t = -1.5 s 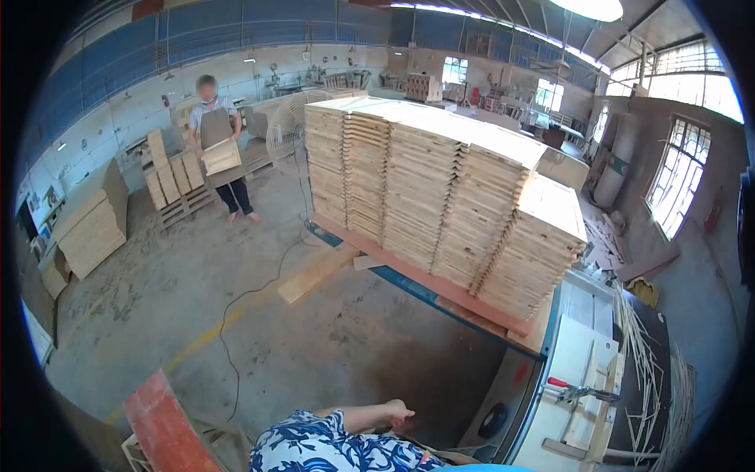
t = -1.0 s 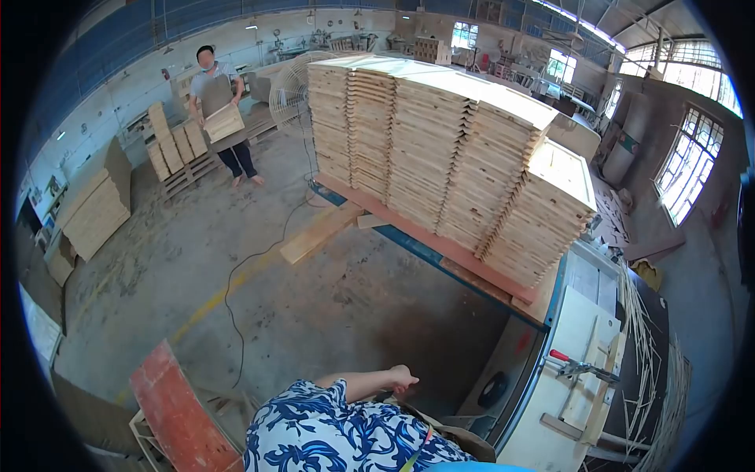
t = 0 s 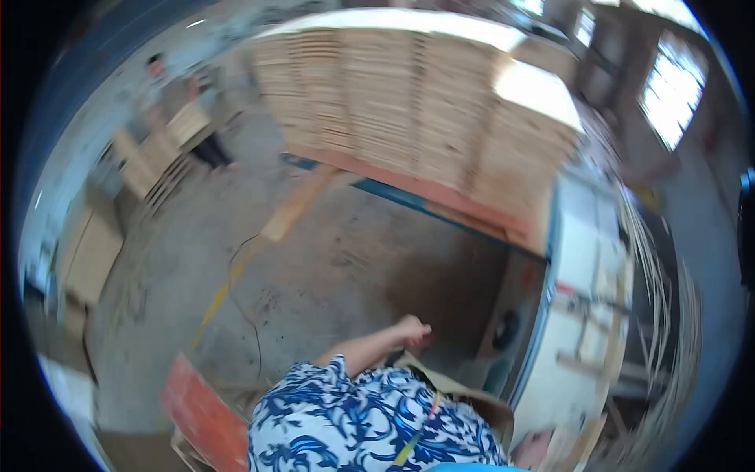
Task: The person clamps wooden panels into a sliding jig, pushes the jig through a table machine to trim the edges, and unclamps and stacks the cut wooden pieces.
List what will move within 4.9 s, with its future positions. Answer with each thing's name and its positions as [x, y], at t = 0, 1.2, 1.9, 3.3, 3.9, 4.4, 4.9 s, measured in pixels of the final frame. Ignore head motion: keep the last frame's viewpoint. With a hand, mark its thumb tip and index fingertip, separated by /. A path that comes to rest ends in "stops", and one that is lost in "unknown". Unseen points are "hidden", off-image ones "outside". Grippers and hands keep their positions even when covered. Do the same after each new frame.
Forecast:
wooden panel: [605, 324] [605, 324] [627, 316] [562, 93] [539, 94] [540, 92] [537, 85]
red-handled toggle clamp with wooden bar: [584, 301] [597, 298] [615, 293] [592, 299] stops
left hand: [437, 326]/[428, 338] [585, 290]/[573, 291] [621, 291]/[618, 281] [544, 105]/[553, 121] [532, 90]/[532, 103] [529, 88]/[532, 101] [530, 102]/[531, 111]
right hand: [538, 435]/[544, 429] [629, 381]/[632, 381] [640, 340]/[644, 347] [600, 111]/[598, 113] [578, 100]/[573, 104] [581, 92]/[568, 96] [587, 102]/[581, 106]

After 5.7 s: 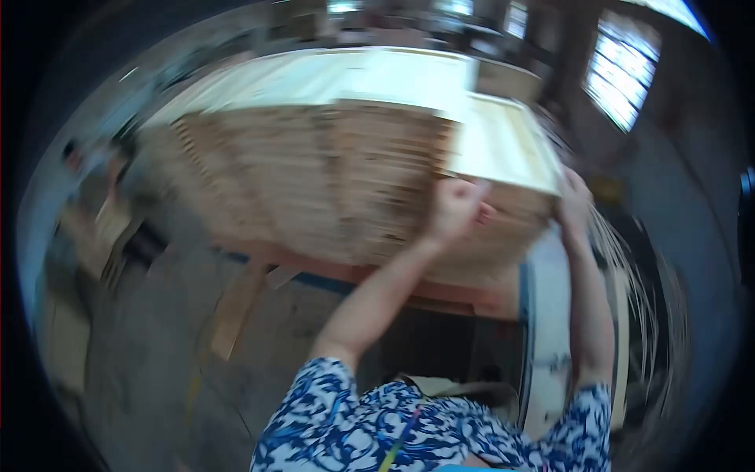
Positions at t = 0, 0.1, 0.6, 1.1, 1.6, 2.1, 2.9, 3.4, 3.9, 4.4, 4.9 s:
sliding jig board: [552, 366] [552, 366] [552, 366] [552, 366] [552, 366] [552, 366] [552, 366] [552, 366] [616, 375] [607, 361] [589, 397]
left hand: [492, 181]/[493, 201] [490, 180]/[491, 202] [494, 179]/[493, 201] [493, 165]/[497, 196] [519, 198]/[508, 218] [510, 207]/[505, 223] [506, 224]/[497, 233] [500, 244]/[490, 251] [501, 256]/[493, 264] [501, 246]/[497, 259] [527, 299]/[519, 312]
right hand: [567, 172]/[566, 168] [566, 171]/[564, 166] [574, 170]/[562, 165] [578, 170]/[564, 164] [578, 173]/[570, 162] [577, 275]/[566, 265] [534, 426]/[524, 422] [528, 436]/[526, 431] [555, 379]/[559, 377] [558, 373]/[560, 374] [547, 374]/[548, 375]

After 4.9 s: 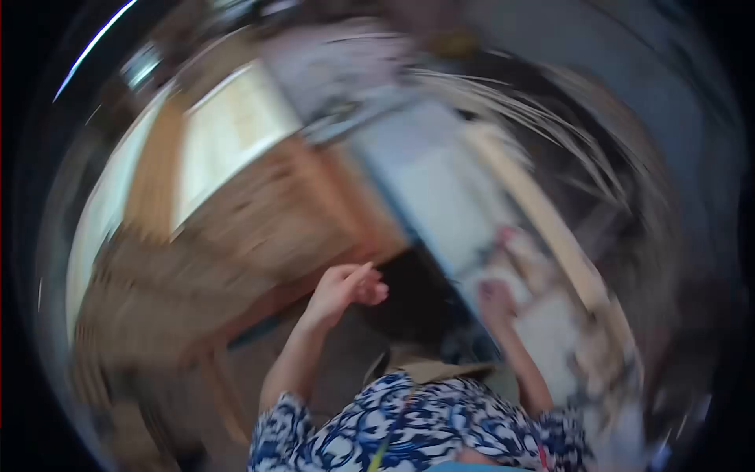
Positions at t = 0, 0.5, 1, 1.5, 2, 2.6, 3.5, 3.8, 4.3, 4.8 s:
wooden panel: [599, 360] [599, 360] [599, 360] [599, 360] [599, 360] [618, 373] [622, 368] [673, 397] hidden hidden
sliding jig board: [537, 313] [581, 464] stops
red-handled toggle clamp with wooden bar: [591, 406] [591, 406] [591, 406] [587, 410] [586, 408] [594, 410] [619, 399] [619, 400] [620, 399] [569, 398]
left hand: [374, 266]/[384, 278] [623, 310]/[616, 309] [645, 390]/[642, 386] [640, 362]/[644, 349] [625, 369]/[628, 357] [623, 360]/[624, 351] [640, 359]/[644, 349] [679, 376]/[682, 361] unknown
right hand: [488, 291]/[491, 290] [536, 426]/[538, 425] [502, 454]/[500, 456] [555, 418]/[553, 421] [554, 421]/[555, 421] [561, 429]/[557, 429] [595, 421]/[599, 425] [593, 423]/[597, 424] [601, 420]/[600, 429] [652, 458]/[659, 442]

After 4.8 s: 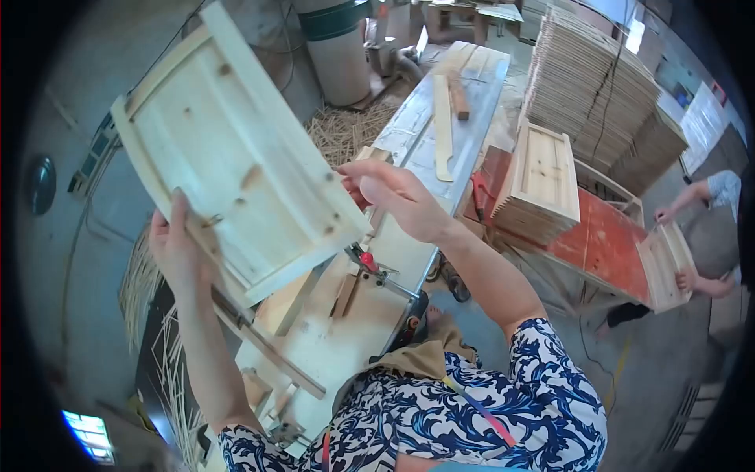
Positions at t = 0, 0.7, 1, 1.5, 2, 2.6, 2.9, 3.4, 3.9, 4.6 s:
wooden panel: [236, 159] [169, 228] [123, 260] hidden hidden outside outside [152, 390] [170, 263] [184, 282]
sliding jig board: [324, 348] [324, 348] [324, 348] [341, 396] [325, 374] [320, 374] [320, 381] [319, 374] [291, 399] [291, 399]
bunch of thin wood offcuts: [171, 378] [171, 378] [171, 378] [171, 378] [171, 378] [171, 461] [169, 458] [145, 377] hidden hidden
left hand: [181, 199]/[187, 195] [179, 253]/[177, 238] [178, 444]/[172, 435] outside outside outside outside outside outside [122, 315]/[114, 309]
right hand: [366, 184]/[349, 174] [317, 232]/[315, 207] [228, 206]/[222, 187] [86, 392]/[73, 387] outside outside outside [130, 344]/[124, 341] [181, 226]/[175, 211] [184, 292]/[177, 273]

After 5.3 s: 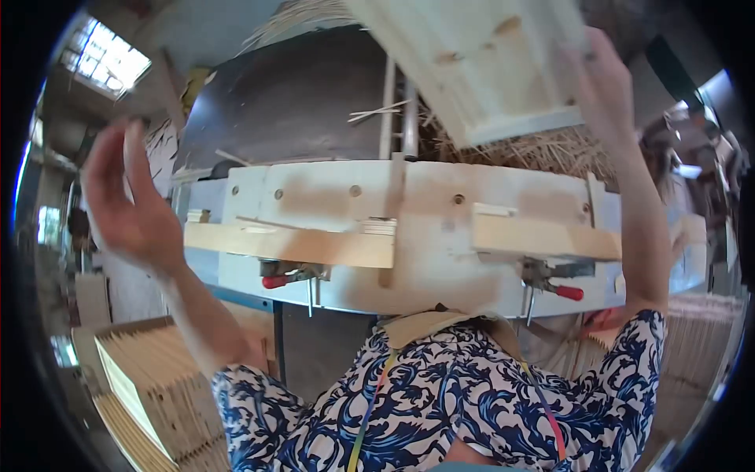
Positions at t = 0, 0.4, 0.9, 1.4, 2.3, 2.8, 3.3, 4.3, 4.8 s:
wooden panel: [484, 59] [337, 136] [355, 178] [364, 156] [343, 138] stops
wooden panel: [661, 304] [661, 304] [661, 304] [661, 304] [661, 304] [661, 304] [661, 304] [595, 377] [664, 397]
red-handled toggle clamp with wooden bar: [295, 274] [295, 274] [284, 311] [315, 259] [326, 197] [310, 206] [331, 274] hidden hidden
few thin wood strips: [377, 112] [377, 112] [377, 112] [377, 112] [377, 112] [389, 44] hidden hidden hidden
left hand: [140, 145]/[126, 134] [199, 271]/[198, 265] [221, 269]/[228, 263] [288, 292]/[273, 290] [288, 246]/[273, 241] [310, 242]/[298, 245] [358, 217]/[348, 196] [602, 374]/[598, 362] [680, 397]/[675, 383]
right hand: [559, 43]/[563, 31] [368, 97]/[364, 79] [393, 133]/[385, 116] [407, 133]/[410, 121] [339, 89]/[373, 94] [431, 61]/[428, 55] [650, 220]/[651, 216] [582, 394]/[585, 395] [602, 464]/[612, 466]

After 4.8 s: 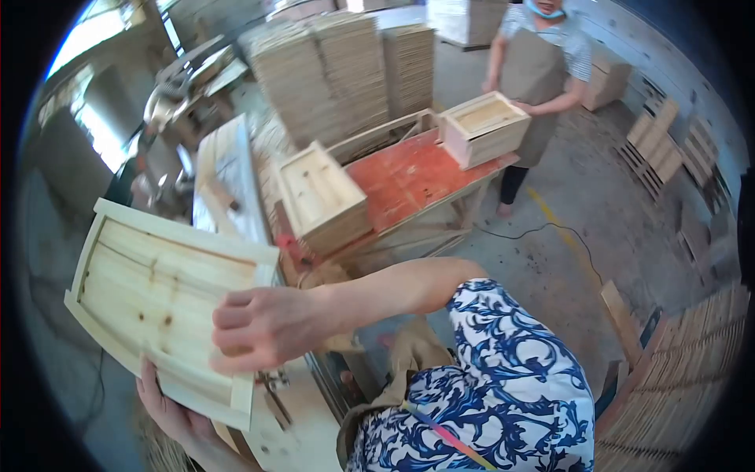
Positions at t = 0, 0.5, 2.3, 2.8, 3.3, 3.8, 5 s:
wooden panel: [168, 307] [124, 392] [142, 444] [141, 445] [201, 410] [226, 411] [251, 398]
red-handled toggle clamp with wooden bar: [266, 390] [266, 390] [266, 390] [266, 390] [266, 390] [266, 390] [284, 389]
left hand: [143, 362]/[153, 335] [132, 444]/[127, 429] outside [147, 469]/outside [201, 422]/[196, 422] [231, 421]/[233, 427] [222, 396]/[236, 396]
right hand: [258, 351]/[238, 346] outside [427, 334]/[430, 332] [399, 313]/[409, 316] [333, 327]/[335, 325] [406, 321]/[414, 325] [326, 390]/[330, 384]

